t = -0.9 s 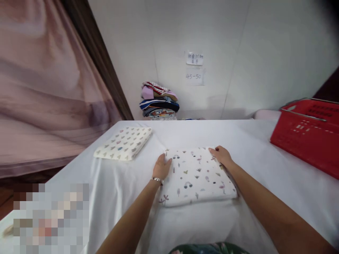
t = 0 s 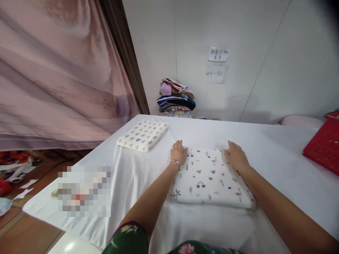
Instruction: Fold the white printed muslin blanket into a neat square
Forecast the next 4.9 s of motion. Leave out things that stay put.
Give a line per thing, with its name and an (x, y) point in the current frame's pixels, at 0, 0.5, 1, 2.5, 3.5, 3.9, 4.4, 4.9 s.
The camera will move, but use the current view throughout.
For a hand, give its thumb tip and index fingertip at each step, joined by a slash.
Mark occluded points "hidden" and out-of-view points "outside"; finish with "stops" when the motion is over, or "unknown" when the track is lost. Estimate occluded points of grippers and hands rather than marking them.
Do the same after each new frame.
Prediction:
white printed muslin blanket: (209, 176) (210, 176) (210, 178) (203, 162) stops
left hand: (187, 149)/(183, 142) (193, 152)/(191, 149) (192, 157)/(192, 152) (191, 181)/(190, 169) (186, 171)/(187, 173) (188, 175)/(190, 175) (188, 175)/(190, 174) (183, 174)/(189, 173)
right hand: (225, 150)/(227, 144) (216, 156)/(216, 152) (220, 160)/(217, 156) (232, 185)/(224, 177) (235, 171)/(230, 173) (239, 180)/(232, 180) (238, 178)/(238, 182) (239, 177)/(236, 179)

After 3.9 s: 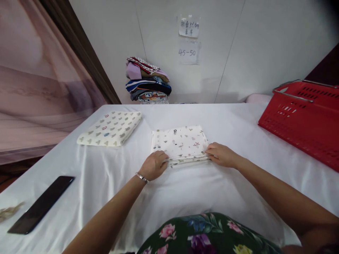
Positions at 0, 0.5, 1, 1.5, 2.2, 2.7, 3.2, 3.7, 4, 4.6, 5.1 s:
left hand: (166, 161)/(168, 161) (166, 162)/(168, 160) (161, 162)/(167, 159) (163, 167)/(168, 160) (158, 166)/(166, 162) (158, 170)/(165, 164) (158, 166)/(159, 159) (152, 161)/(153, 163) (154, 161)/(151, 157) (170, 155)/(166, 145) (173, 157)/(168, 147)
right hand: (211, 156)/(206, 157) (210, 154)/(211, 158) (211, 153)/(209, 155) (212, 160)/(209, 160) (213, 157)/(205, 157) (215, 160)/(205, 158) (201, 164)/(194, 152) (193, 170)/(186, 158) (191, 172)/(183, 162) (191, 174)/(183, 163) (182, 144)/(185, 132)

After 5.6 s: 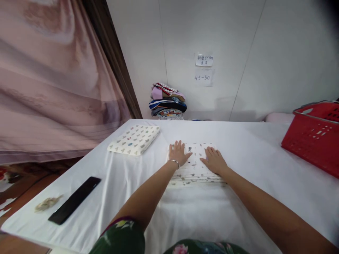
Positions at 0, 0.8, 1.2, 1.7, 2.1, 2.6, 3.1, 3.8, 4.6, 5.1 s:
white printed muslin blanket: (196, 162) (196, 162) (198, 164) (198, 163) (198, 163) (198, 162) (199, 162) (198, 163) (198, 166) (199, 171)
right hand: (201, 159)/(205, 150) (202, 148)/(206, 142) (217, 152)/(219, 146) (215, 149)/(218, 153) (213, 147)/(217, 152) (213, 144)/(217, 150) (214, 144)/(217, 150) (218, 157)/(222, 163) (226, 163)/(229, 170) (231, 172)/(224, 169)

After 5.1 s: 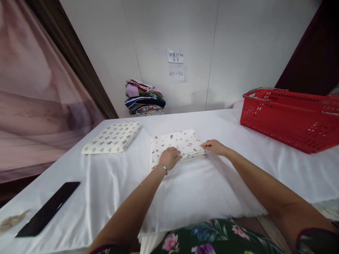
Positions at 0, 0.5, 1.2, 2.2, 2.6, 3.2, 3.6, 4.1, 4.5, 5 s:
left hand: (181, 156)/(181, 155) (182, 155)/(182, 154) (188, 152)/(188, 153) (187, 154)/(188, 155) (165, 161)/(165, 161) (155, 164)/(157, 164) (151, 162)/(152, 163) (154, 169)/(152, 167) (150, 170)/(151, 168) (159, 163)/(161, 158)
right hand: (206, 148)/(200, 147) (204, 147)/(199, 146) (204, 148)/(200, 144) (205, 151)/(200, 152) (205, 153)/(201, 152) (203, 153)/(200, 152) stops

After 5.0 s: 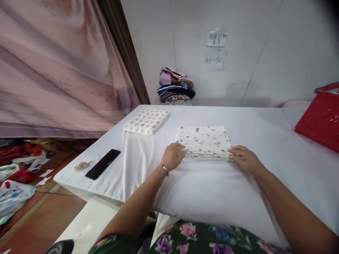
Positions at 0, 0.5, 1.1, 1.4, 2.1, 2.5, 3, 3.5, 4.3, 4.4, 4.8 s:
left hand: (183, 152)/(185, 148) (187, 149)/(189, 152) (189, 154)/(189, 155) (195, 145)/(192, 147) (203, 158)/(201, 144) (203, 156)/(200, 145) (195, 144)/(190, 136) (195, 143)/(190, 135) (199, 135)/(193, 129) (198, 135)/(192, 129) (192, 134)/(184, 128)
right hand: (231, 156)/(229, 153) (232, 154)/(229, 154) (232, 154)/(230, 155) (231, 155)/(229, 156) (201, 137)/(199, 131) (202, 142)/(204, 135) (206, 144)/(210, 136) (216, 145)/(218, 139) (204, 134)/(208, 128) (205, 134)/(209, 127) (214, 133)/(219, 128)

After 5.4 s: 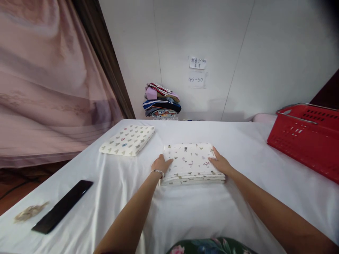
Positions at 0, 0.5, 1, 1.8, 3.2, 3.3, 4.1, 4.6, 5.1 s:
white printed muslin blanket: (191, 162) (192, 162) (187, 155) stops
left hand: (172, 159)/(164, 157) (171, 161)/(163, 155) (167, 155)/(158, 149) (173, 167)/(174, 167) stops
right hand: (210, 158)/(213, 148) (210, 158)/(216, 149) (205, 151)/(212, 143) (216, 164)/(210, 165) (215, 163)/(212, 167) (215, 163)/(212, 167) (217, 167)/(213, 166) (216, 165)/(216, 169) (216, 166)/(215, 168)

